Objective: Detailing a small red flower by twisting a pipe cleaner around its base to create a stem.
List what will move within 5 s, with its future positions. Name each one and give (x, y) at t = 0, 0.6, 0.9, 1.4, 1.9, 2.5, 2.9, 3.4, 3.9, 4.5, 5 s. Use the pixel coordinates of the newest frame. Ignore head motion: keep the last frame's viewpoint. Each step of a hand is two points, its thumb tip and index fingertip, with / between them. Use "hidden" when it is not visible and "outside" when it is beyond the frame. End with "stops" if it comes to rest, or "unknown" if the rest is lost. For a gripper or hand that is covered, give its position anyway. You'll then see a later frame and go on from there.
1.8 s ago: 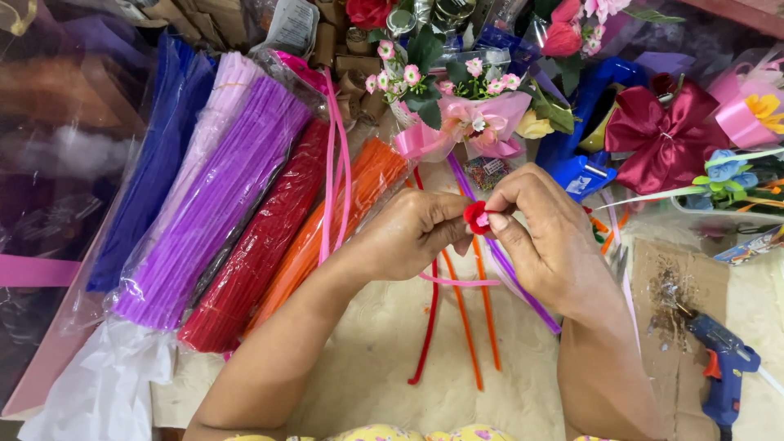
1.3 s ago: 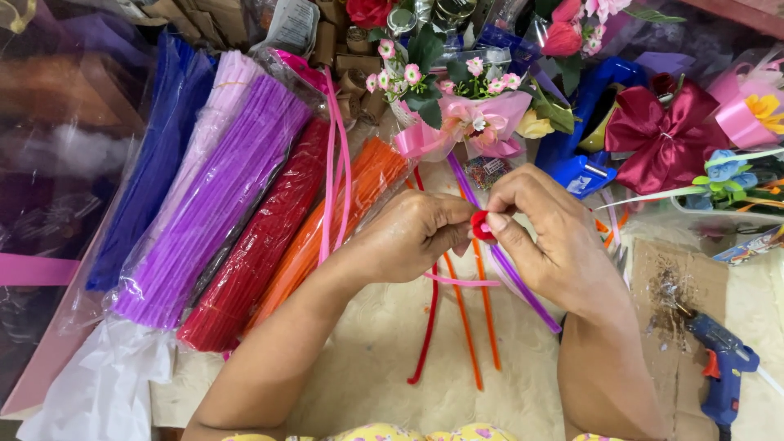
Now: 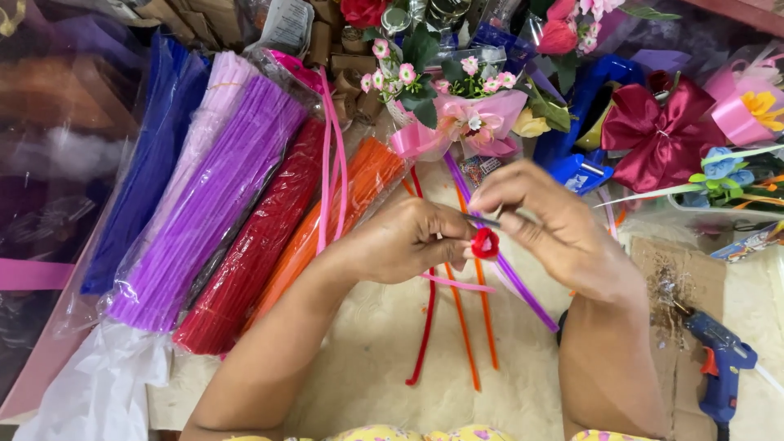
small red pipe-cleaner flower with pink stem: (485, 244) (490, 243) (489, 247) (492, 256) (493, 240) (485, 241) (487, 225) (486, 210) (482, 205) (437, 223) (417, 243)
left hand: (473, 250)/(459, 266) (478, 246)/(463, 266) (477, 255)/(487, 260) (474, 258)/(475, 275) (477, 241)/(486, 255) (475, 244)/(465, 251) (481, 233)/(475, 241) (474, 213)/(486, 205) (474, 207)/(477, 199) (446, 236)/(449, 227) (435, 257)/(439, 241)
right hand: (504, 217)/(473, 209) (490, 228)/(481, 231) (493, 229)/(470, 215) (495, 239)/(483, 246) (506, 231)/(502, 228) (506, 238)/(499, 233) (521, 224)/(498, 223) (518, 214)/(509, 206) (511, 221)/(484, 201) (474, 238)/(436, 222) (438, 272)/(427, 281)

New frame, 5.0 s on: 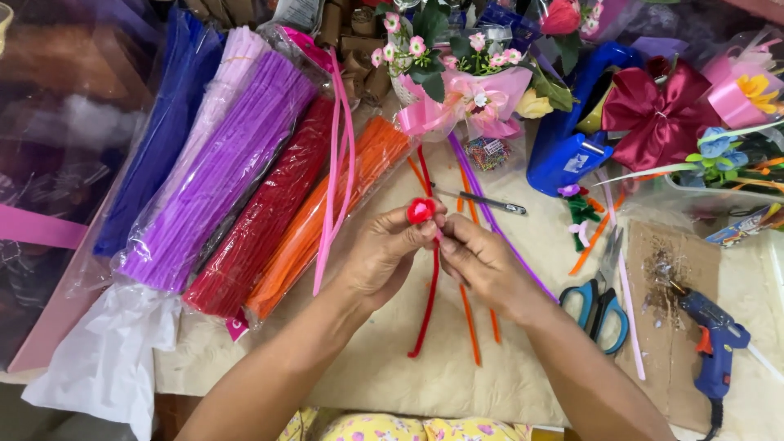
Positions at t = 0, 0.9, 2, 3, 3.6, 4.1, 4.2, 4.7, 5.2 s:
small red pipe-cleaner flower with pink stem: (421, 212) (430, 191) (425, 193) (430, 191) (434, 192) (434, 196) stops
left hand: (439, 226)/(443, 211) (422, 199)/(432, 189) (418, 200)/(426, 192) (423, 195)/(433, 183) (419, 192)/(426, 187) (434, 201)/(435, 192) stops
right hand: (442, 240)/(430, 250) (446, 185)/(442, 180) (434, 193)/(426, 189) (441, 192)/(439, 188) (444, 193)/(444, 191) (441, 201)/(440, 200) (440, 204)/(439, 202) (439, 198)/(438, 202) (445, 199)/(439, 204)

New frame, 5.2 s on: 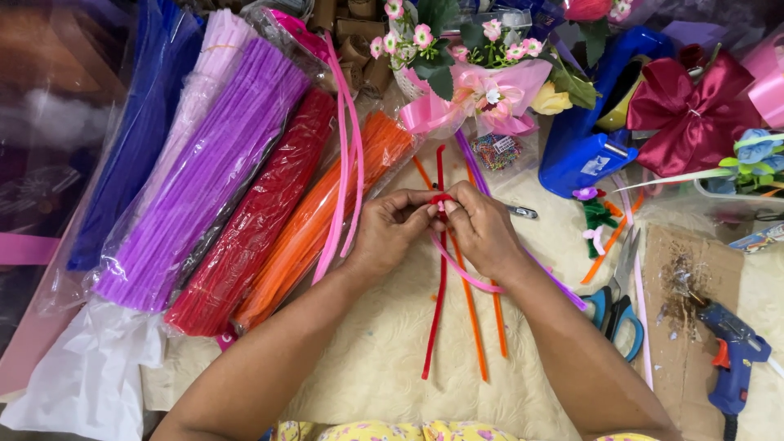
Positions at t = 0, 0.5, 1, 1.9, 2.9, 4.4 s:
left hand: (436, 207)/(443, 192) (435, 206)/(439, 192) (438, 210)/(444, 196) (433, 208)/(435, 205) (432, 208)/(431, 205) (448, 208)/(450, 191)

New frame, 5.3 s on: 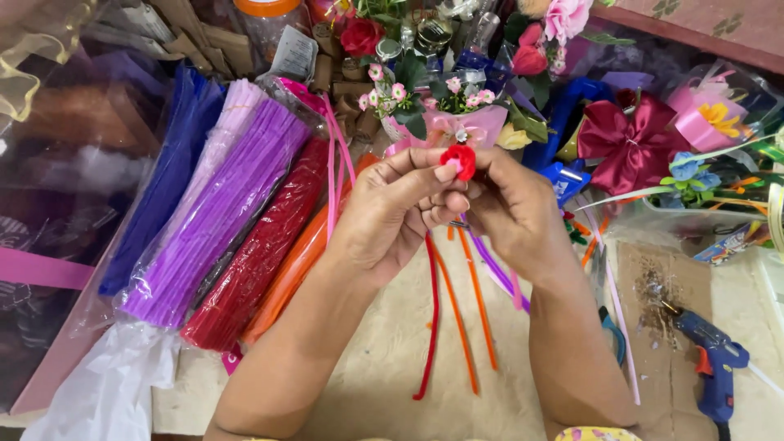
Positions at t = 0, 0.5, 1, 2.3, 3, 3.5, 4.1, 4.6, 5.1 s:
small red pipe-cleaner flower with pink stem: (458, 163) (479, 152) (465, 165) (468, 161) (487, 193) (473, 185) (468, 179) (465, 180) (459, 200)
left hand: (452, 170)/(454, 161) (449, 162)/(446, 115) (462, 175)/(463, 153) (480, 178)/(473, 149) (472, 192)/(486, 182) (460, 184)/(473, 176) (459, 174)/(467, 171) (445, 193)/(464, 148) (452, 187)/(459, 184)
right hand: (467, 184)/(449, 174) (481, 169)/(469, 187) (464, 187)/(456, 200) (468, 178)/(460, 164) (517, 188)/(499, 168) (510, 180)/(502, 184) (484, 188)/(479, 197) (486, 187)/(483, 191) (473, 199)/(471, 205)

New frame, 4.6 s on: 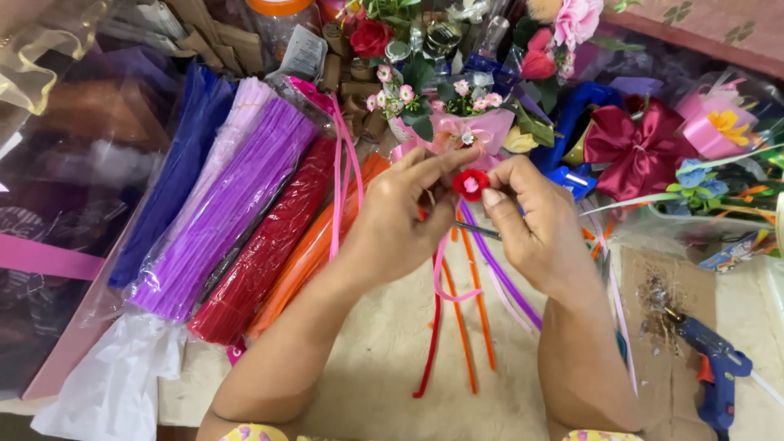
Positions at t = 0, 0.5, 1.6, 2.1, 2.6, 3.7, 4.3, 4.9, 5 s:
small red pipe-cleaner flower with pink stem: (470, 185) (464, 205) (462, 200) (462, 186) (460, 170) (456, 173) (468, 188) (465, 194) (468, 202)
left hand: (450, 197)/(470, 153) (458, 191)/(465, 189) (460, 186)/(463, 188) (455, 170)/(460, 171) (445, 158)/(449, 158) (449, 159)/(456, 158) (468, 194)/(478, 174) (465, 198)/(478, 177) (466, 204)/(483, 189)
right hand: (492, 192)/(488, 196) (478, 204)/(476, 209) (470, 202)/(474, 207) (472, 192)/(474, 200) (456, 185)/(461, 189) (493, 171)/(481, 154) (476, 184)/(472, 200) (480, 197)/(475, 208) (480, 196)/(470, 209)

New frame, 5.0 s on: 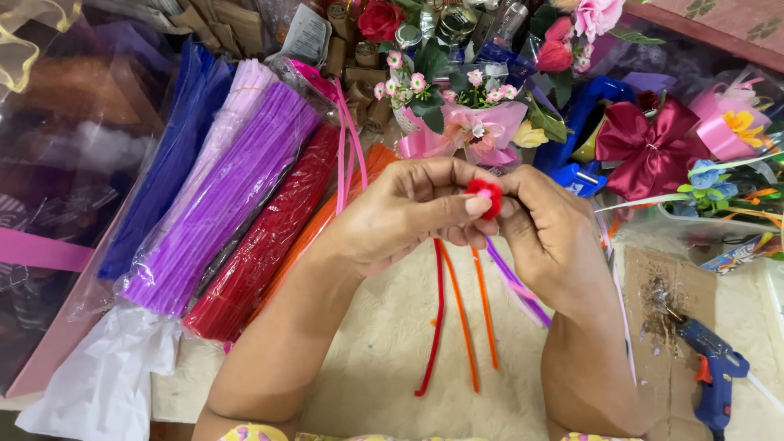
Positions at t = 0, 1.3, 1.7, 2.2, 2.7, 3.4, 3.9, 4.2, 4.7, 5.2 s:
small red pipe-cleaner flower with pink stem: (484, 198) (429, 224) (424, 235) (423, 240) (422, 239) (422, 238) (422, 233) (422, 235) stops
left hand: (485, 200)/(500, 185) (449, 239)/(446, 236) (437, 241)/(430, 242) (419, 245)/(428, 238) (417, 243)/(427, 240) (416, 247)/(427, 240) (416, 242)/(425, 240) (415, 243)/(425, 239) (416, 246)/(424, 243) (414, 250)/(424, 239)
right hand: (497, 192)/(484, 206) (440, 242)/(424, 261) (434, 245)/(428, 253) (437, 242)/(427, 233) (429, 245)/(428, 233) (423, 246)/(428, 236) (429, 241)/(433, 234) (430, 238)/(429, 230) (426, 242)/(431, 236) (426, 246)/(433, 240)

